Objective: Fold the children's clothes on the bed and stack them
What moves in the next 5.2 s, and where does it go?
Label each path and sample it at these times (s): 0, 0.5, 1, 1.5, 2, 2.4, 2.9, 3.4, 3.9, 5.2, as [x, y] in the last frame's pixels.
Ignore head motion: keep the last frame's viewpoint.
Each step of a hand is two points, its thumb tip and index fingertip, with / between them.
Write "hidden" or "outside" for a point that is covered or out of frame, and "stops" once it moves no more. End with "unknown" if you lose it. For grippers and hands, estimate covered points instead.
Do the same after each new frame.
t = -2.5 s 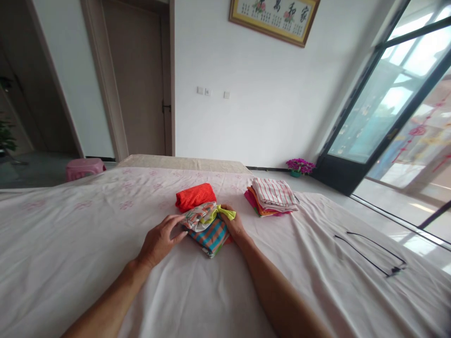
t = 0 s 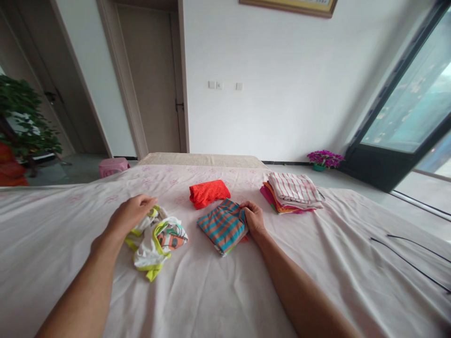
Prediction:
white garment with lime-yellow trim: hidden [156, 241] [161, 226] [165, 210] [147, 200] [136, 195] [116, 213] stops
teal and orange striped garment: [223, 225] [223, 225] [223, 225] [223, 225] [223, 225] [223, 225] [223, 225] [223, 225] [220, 226] [204, 216]

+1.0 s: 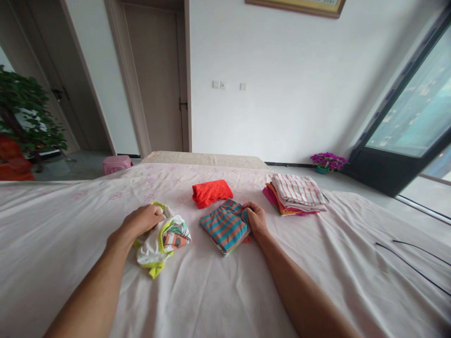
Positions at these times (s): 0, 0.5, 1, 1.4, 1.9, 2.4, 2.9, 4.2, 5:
white garment with lime-yellow trim: [165, 224] [170, 208] [152, 198] [141, 192] [121, 210] stops
teal and orange striped garment: [225, 225] [225, 225] [225, 225] [225, 225] [225, 225] [225, 225] [225, 225] [210, 215] [206, 224]

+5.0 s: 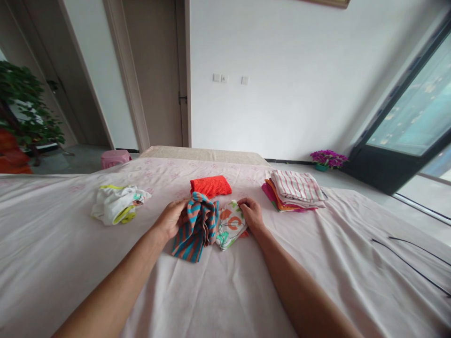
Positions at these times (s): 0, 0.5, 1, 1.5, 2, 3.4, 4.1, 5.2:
teal and orange striped garment: [202, 219] [196, 226] stops
right hand: [242, 207]/[238, 204] [220, 214]/[218, 214] [210, 215]/[210, 210] [214, 215]/[211, 215] [214, 214]/[211, 217] [217, 220]/[216, 219] [219, 220]/[221, 221] [218, 216]/[213, 210]

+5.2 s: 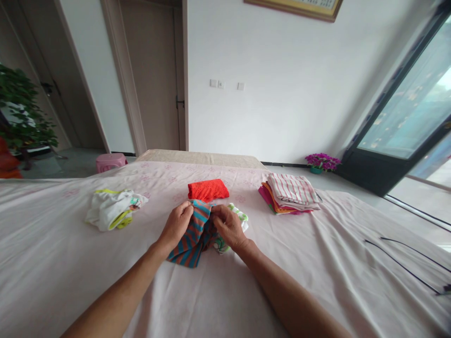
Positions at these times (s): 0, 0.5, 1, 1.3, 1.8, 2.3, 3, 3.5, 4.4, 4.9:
teal and orange striped garment: [194, 234] [199, 233] [197, 234] [199, 236] [198, 243] [199, 246] [197, 232] [160, 227] [159, 230] [128, 202]
white garment with green and orange print: [235, 223] [235, 223] [235, 223] [235, 223] [235, 223] [235, 223] [235, 223] [235, 223] [235, 223] [221, 228]
left hand: [195, 206]/[196, 213] [208, 218]/[208, 227] unknown
right hand: [216, 220]/[211, 214] [211, 222]/[205, 205] [212, 213]/[212, 215] [213, 212]/[213, 214] [207, 219]/[207, 219] [209, 216]/[210, 215] [232, 197]/[232, 196] [228, 210]/[225, 205] [229, 210]/[226, 210] [234, 208]/[234, 210]

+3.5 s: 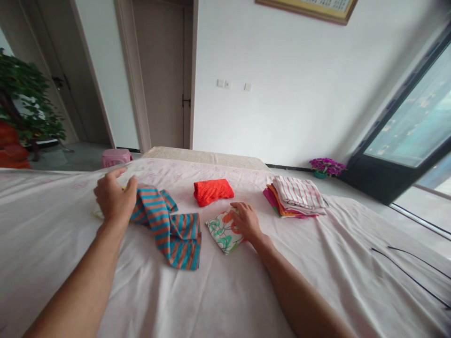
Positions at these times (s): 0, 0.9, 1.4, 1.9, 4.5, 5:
teal and orange striped garment: [168, 223] [167, 227] [137, 198] [145, 197] stops
white garment with green and orange print: [225, 231] [225, 231] [230, 228] [231, 218] [195, 225] hidden
left hand: [136, 176]/[126, 169] [157, 226]/[164, 222] [116, 181]/[105, 171] unknown
right hand: [234, 210]/[231, 206] [235, 211]/[232, 210] [240, 209]/[239, 211] [231, 199]/[228, 198] [239, 198]/[237, 199] [233, 198]/[227, 194]

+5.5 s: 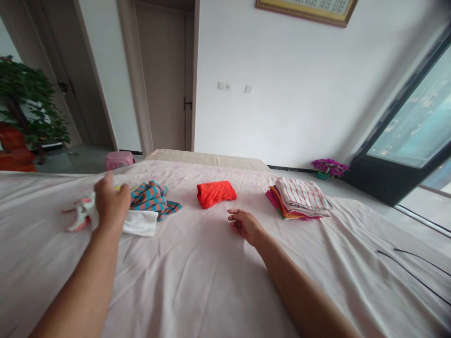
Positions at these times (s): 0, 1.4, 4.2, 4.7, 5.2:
red child's garment: [216, 193] [216, 193] [209, 228] [183, 225] [129, 217]
right hand: [232, 216]/[230, 211] [229, 219]/[224, 212] [224, 182]/[222, 185] [219, 185]/[217, 183] [224, 185]/[223, 182]

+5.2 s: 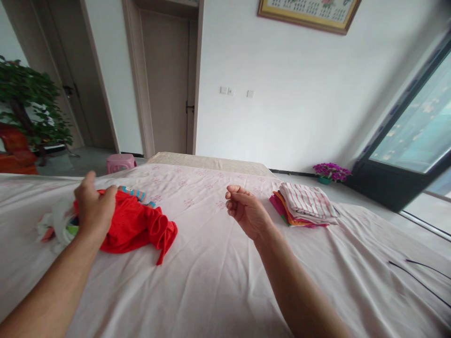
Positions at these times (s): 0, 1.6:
red child's garment: [130, 223] [103, 217]
left hand: [122, 187]/[107, 173] [150, 218]/[159, 212]

